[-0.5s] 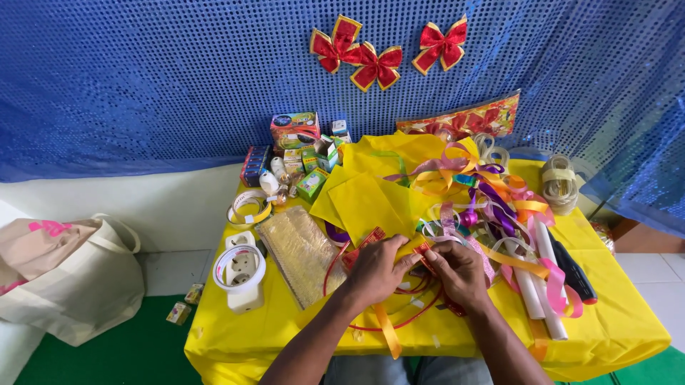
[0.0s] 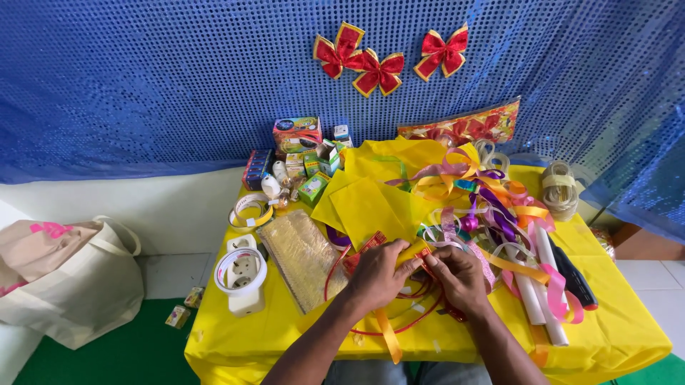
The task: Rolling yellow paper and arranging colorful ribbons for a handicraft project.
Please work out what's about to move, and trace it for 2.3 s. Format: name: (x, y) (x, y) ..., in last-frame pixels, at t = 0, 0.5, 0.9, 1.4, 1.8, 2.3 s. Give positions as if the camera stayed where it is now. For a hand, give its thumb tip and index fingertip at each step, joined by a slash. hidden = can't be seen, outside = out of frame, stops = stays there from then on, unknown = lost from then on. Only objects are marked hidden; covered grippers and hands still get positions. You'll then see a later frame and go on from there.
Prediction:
yellow paper strip: (412, 252) (410, 251) (404, 252) (407, 263) stops
left hand: (418, 257)/(410, 250) (424, 250)/(410, 250) (418, 246)/(402, 256) (410, 240)/(397, 269) (404, 239)/(403, 263) (413, 235)/(418, 252)
right hand: (424, 255)/(422, 260) (427, 250)/(425, 257) (425, 251)/(427, 259) (420, 258)/(427, 258) (419, 257)/(429, 244) (420, 256)/(426, 242)

